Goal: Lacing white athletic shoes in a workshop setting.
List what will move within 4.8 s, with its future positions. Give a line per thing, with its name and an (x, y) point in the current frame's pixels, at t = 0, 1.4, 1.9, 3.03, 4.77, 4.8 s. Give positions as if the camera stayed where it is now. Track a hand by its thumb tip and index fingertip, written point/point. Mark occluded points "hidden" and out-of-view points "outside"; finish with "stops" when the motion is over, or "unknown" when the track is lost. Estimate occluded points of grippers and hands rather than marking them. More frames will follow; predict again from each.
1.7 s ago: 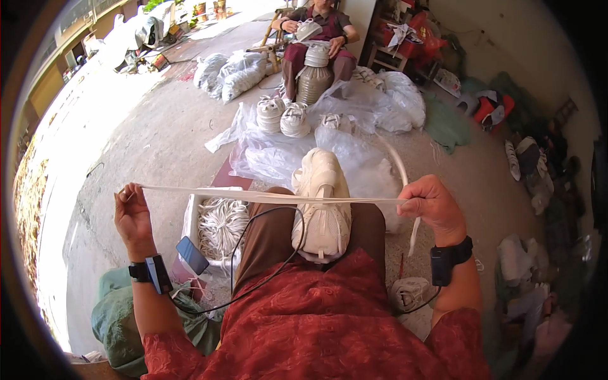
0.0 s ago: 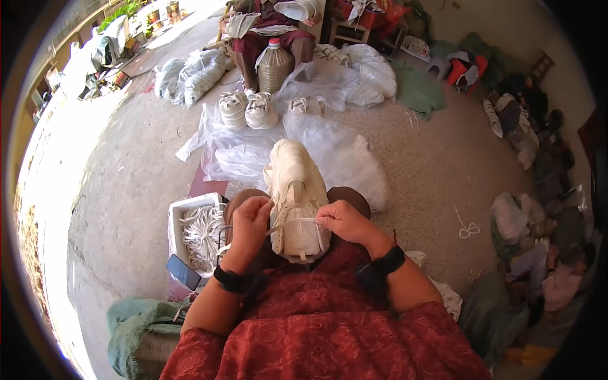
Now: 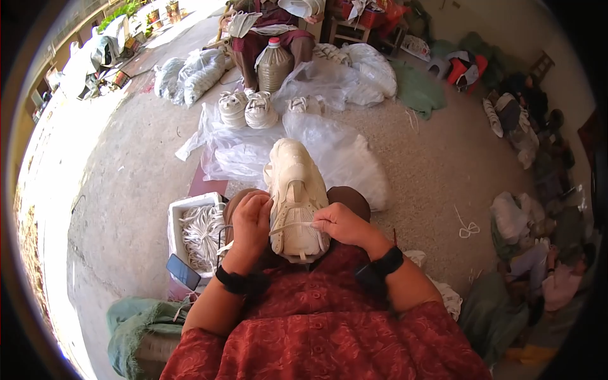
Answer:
white shoelace: (296, 223) (295, 207) (295, 209) (295, 208) (292, 202) (292, 203)
left hand: (268, 200)/(268, 199) (287, 210)/(285, 213) (282, 213)/(276, 213) (288, 213)/(287, 214) (275, 202)/(277, 196) (271, 201)/(270, 195)
right hand: (314, 223)/(317, 227) (304, 208)/(312, 208) (309, 208)/(311, 208) (309, 207)/(309, 207) (320, 202)/(324, 202) (320, 203)/(325, 203)

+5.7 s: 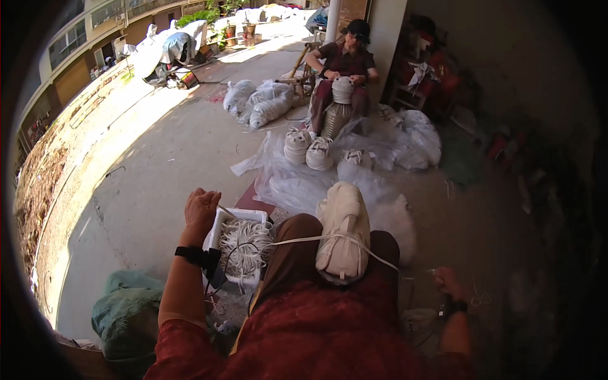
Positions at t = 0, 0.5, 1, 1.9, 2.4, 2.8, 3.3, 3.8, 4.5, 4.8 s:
white athletic shoe: (344, 231) (355, 234) (353, 235) (354, 230) (353, 229) (354, 231) (354, 227) (351, 221) (356, 226) (348, 227)
white shoelace: (340, 236) (351, 241) (348, 241) (359, 237) (356, 236) (351, 241) (356, 240) (320, 240) (334, 242) (338, 236)
left hand: (219, 194)/(215, 196) (334, 260)/(335, 262) (266, 245)/(265, 236) (350, 248)/(352, 245) (349, 248)/(351, 244) (353, 256)/(353, 253) (351, 244)/(352, 241) (355, 251)/(358, 246) (368, 260)/(365, 258) (330, 253)/(335, 254)
right hand: (438, 270)/(434, 276) (379, 289)/(379, 290) (378, 260)/(382, 262) (364, 240)/(367, 239) (364, 236)/(367, 239) (363, 236)/(368, 239) (364, 238)/(370, 240) (364, 249)/(364, 243) (373, 248)/(372, 244) (360, 246)/(359, 238)

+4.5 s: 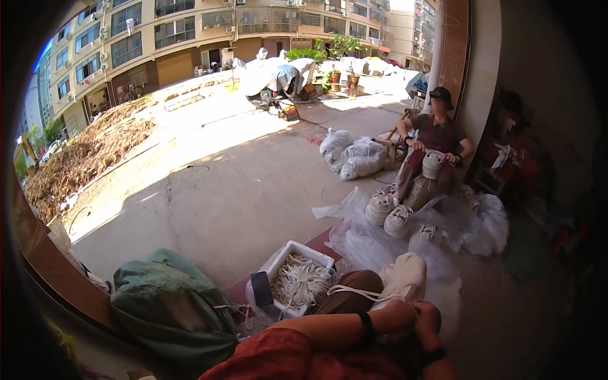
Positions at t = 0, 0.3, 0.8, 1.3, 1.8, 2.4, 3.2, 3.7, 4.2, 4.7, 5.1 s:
white shoelace: (380, 297) (386, 293) (386, 292) (392, 292) (393, 294) (357, 284) (343, 286) (346, 286) (339, 286) (395, 294) (401, 301)
left hand: (404, 320)/(402, 318) (375, 305)/(378, 308) (378, 292)/(376, 296) (391, 292)/(389, 289) (398, 294)/(390, 289) (394, 299)/(396, 291) (382, 301)/(388, 299) (385, 298)/(390, 296) (386, 298)/(390, 296) (383, 303)/(387, 299) (378, 326)/(394, 323)
right hand: (412, 310)/(413, 307) (402, 306)/(404, 299) (394, 305)/(395, 298) (392, 304)/(397, 294) (396, 304)/(401, 297) (400, 293)/(403, 292) (393, 304)/(398, 294) (395, 302)/(396, 301) (385, 310)/(386, 307) (414, 327)/(418, 334) (435, 309)/(431, 317)

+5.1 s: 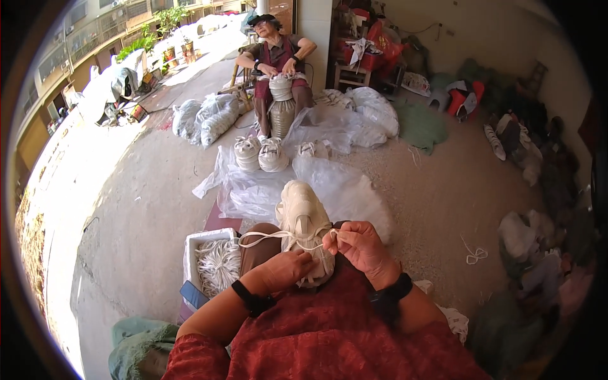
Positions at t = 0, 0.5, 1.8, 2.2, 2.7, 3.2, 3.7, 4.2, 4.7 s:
white athletic shoe: (305, 231) (305, 229) (302, 226) (302, 226) (300, 236) (285, 232) (304, 229) (300, 227) (298, 230)
white shoelace: (304, 241) (303, 239) (285, 234) (298, 235) (328, 269) (285, 292) (301, 275) (293, 275) (296, 271)
left hand: (304, 274)/(317, 262) (314, 270)/(320, 264) (305, 247)/(309, 241) (314, 268)/(320, 255) (320, 244)/(313, 230) (328, 290)/(321, 292) (333, 298)/(310, 297) (337, 298)/(316, 298) (335, 293)/(315, 295)
right hand: (343, 234)/(344, 245) (335, 237)/(332, 233) (306, 247)/(306, 255) (329, 192)/(331, 205) (577, 170)/(562, 176) (346, 283)/(326, 273) (336, 235)/(332, 223) (302, 233)/(294, 231) (297, 235)/(302, 232)

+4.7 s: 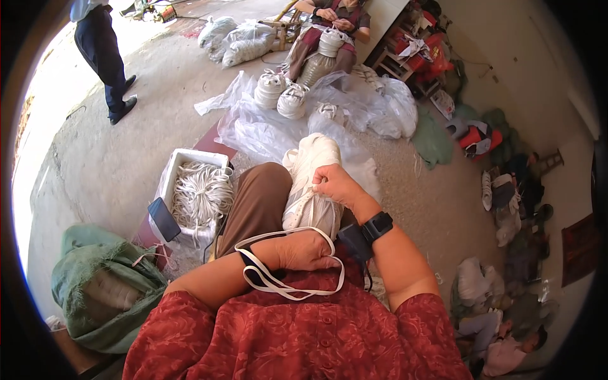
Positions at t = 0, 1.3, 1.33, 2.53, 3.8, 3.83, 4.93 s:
white shoelace: (300, 230) (310, 239) (311, 243) (327, 248) (308, 203) (310, 204) (319, 201)
left hand: (340, 266)/(315, 261) (352, 282)/(318, 282) (354, 289)/(318, 290) (347, 333)/(339, 329) (142, 203)/(146, 213) (150, 203)/(154, 213) (161, 181)/(161, 182)
right hand: (310, 192)/(316, 191) (307, 177)/(317, 186) (307, 177)/(318, 185) (307, 206)/(316, 206) (402, 257)/(401, 267) (398, 263)/(399, 271) (419, 251)/(419, 253)

